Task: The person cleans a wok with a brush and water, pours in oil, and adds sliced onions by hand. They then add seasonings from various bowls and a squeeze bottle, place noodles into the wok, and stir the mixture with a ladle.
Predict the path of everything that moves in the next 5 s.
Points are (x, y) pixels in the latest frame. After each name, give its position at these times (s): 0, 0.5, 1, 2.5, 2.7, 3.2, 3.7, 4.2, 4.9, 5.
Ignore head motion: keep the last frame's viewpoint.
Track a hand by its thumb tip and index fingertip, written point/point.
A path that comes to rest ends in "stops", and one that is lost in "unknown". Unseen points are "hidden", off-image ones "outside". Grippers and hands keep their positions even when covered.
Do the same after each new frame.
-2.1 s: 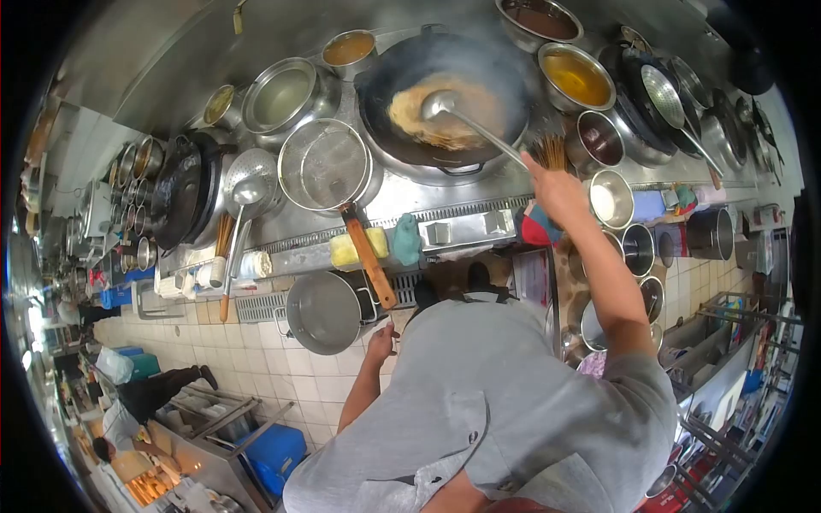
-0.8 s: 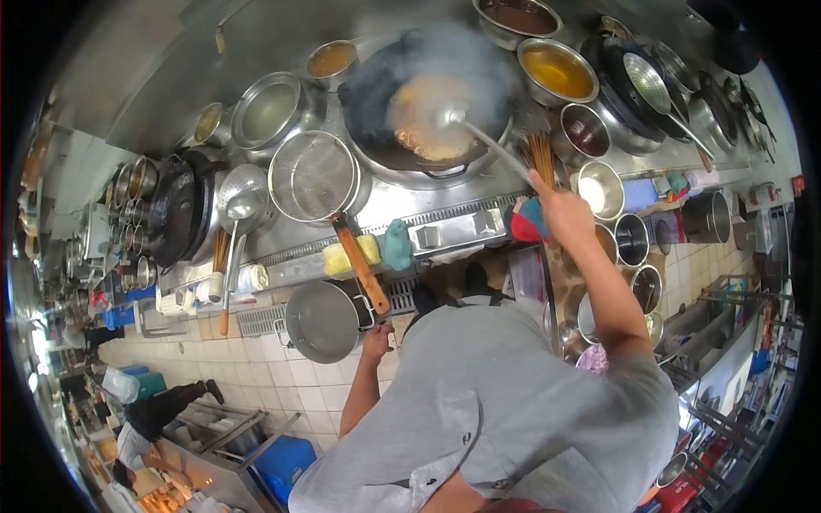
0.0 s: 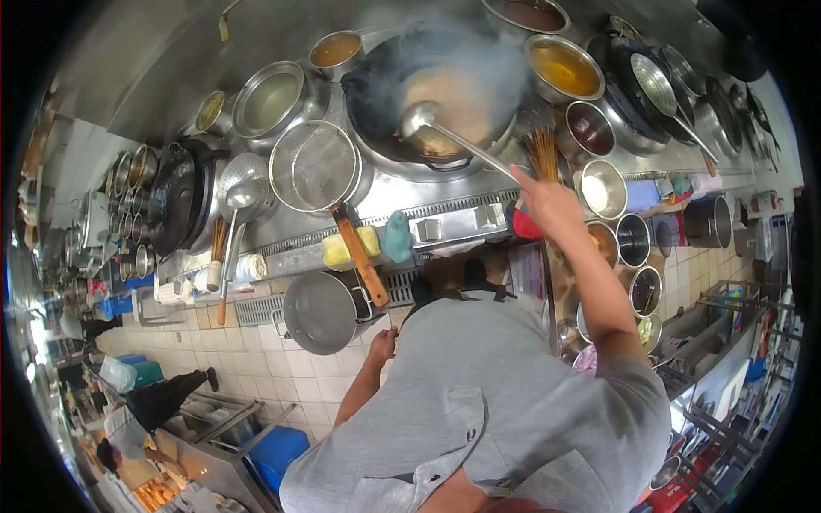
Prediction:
long steel ladle: (462, 141) (500, 127) (477, 111) (450, 133) (500, 115) (545, 153) (494, 168) (507, 126) (457, 129) (448, 123)
pile of noodles with onions: (448, 110) (430, 105) (431, 110) (429, 110) (423, 112) (423, 112) (422, 107) (428, 109) stops
left hand: (396, 326)/(397, 337) (392, 329)/(394, 335) (382, 315)/(389, 325) (382, 325)/(389, 334) (387, 327)/(392, 338) (390, 317)/(397, 328) (386, 327)/(393, 337) stops
right hand: (529, 194)/(517, 167) (556, 199)/(553, 169) (522, 167)/(516, 141) (522, 184)/(509, 157) (581, 188)/(569, 160) (627, 233)/(613, 201) (574, 256)/(566, 223) (536, 206)/(542, 181) (503, 198)/(502, 168) (495, 181)/(491, 153)

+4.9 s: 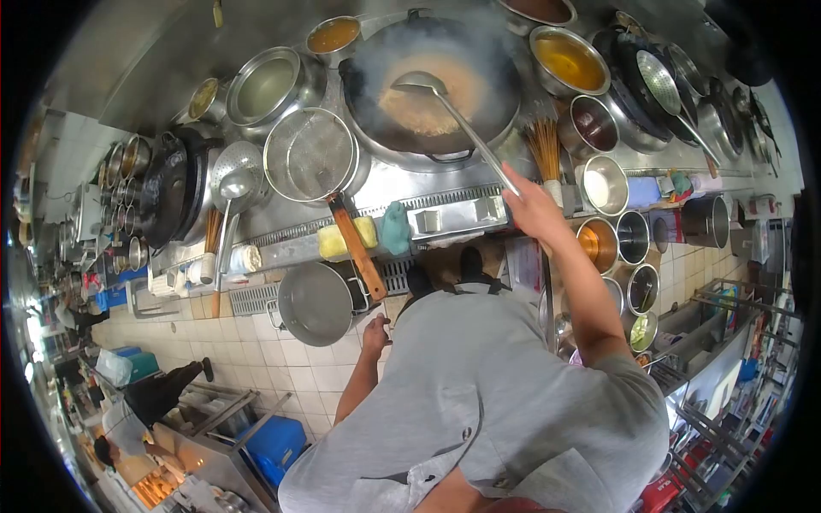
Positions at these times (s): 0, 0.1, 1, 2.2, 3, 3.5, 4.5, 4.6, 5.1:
long steel ladle: (460, 121) (451, 114) (464, 129) (495, 117) (460, 122) (465, 126) (433, 113) (454, 124) (529, 129)
left hand: (380, 313)/(389, 322) (381, 313)/(391, 321) (390, 322)/(391, 330) (380, 310)/(388, 320) (387, 309)/(392, 318) (382, 303)/(389, 311) (377, 312)/(387, 320) (378, 309)/(387, 317) (437, 267)/(431, 272)
right hand: (507, 192)/(506, 162) (498, 174)/(495, 146) (520, 193)/(514, 161) (538, 187)/(536, 156) (490, 169)/(491, 151) (494, 185)/(497, 161) (496, 173)/(487, 143) (525, 180)/(513, 152) (602, 195)/(591, 169)

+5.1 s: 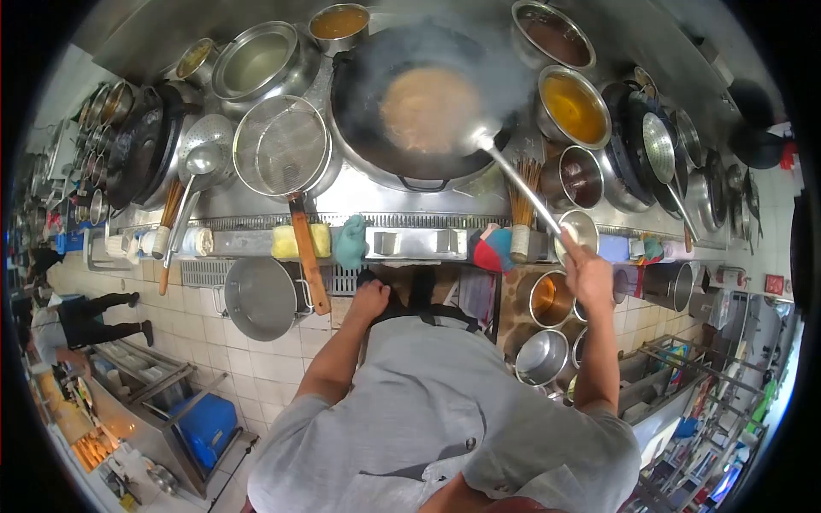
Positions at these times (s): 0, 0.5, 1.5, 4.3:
long steel ladle: (513, 174) (453, 119) (447, 141) (443, 118)
pile of noodles with onions: (428, 110) (407, 105) stops
left hand: (387, 287)/(380, 289) (459, 286)/(455, 274) (459, 275)/(458, 265) unknown
right hand: (571, 259)/(566, 231) (509, 196)/(503, 163) (509, 218)/(506, 189) (473, 183)/(474, 169)

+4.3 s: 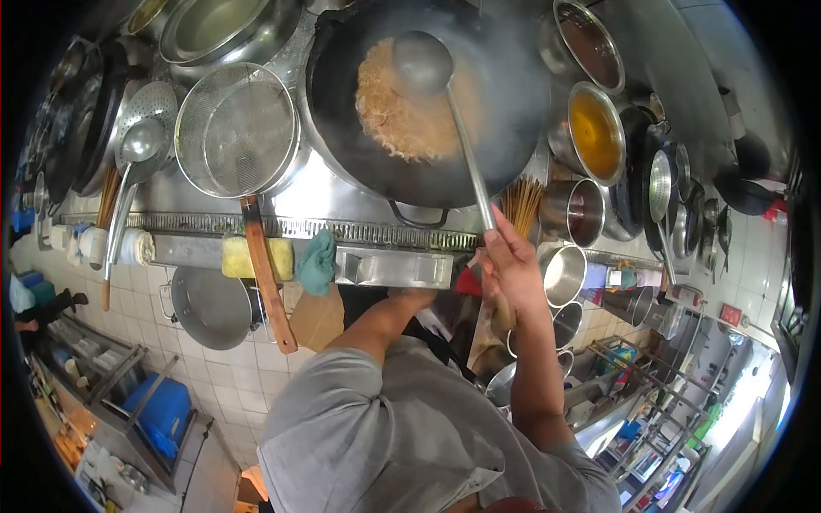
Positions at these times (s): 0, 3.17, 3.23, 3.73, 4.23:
long steel ladle: (462, 136) (465, 217) (461, 212) (490, 183) (525, 203)
right hand: (489, 235)/(488, 209) (501, 355)/(515, 312) (496, 350)/(510, 307) (494, 329)/(514, 289) (504, 334)/(526, 304)

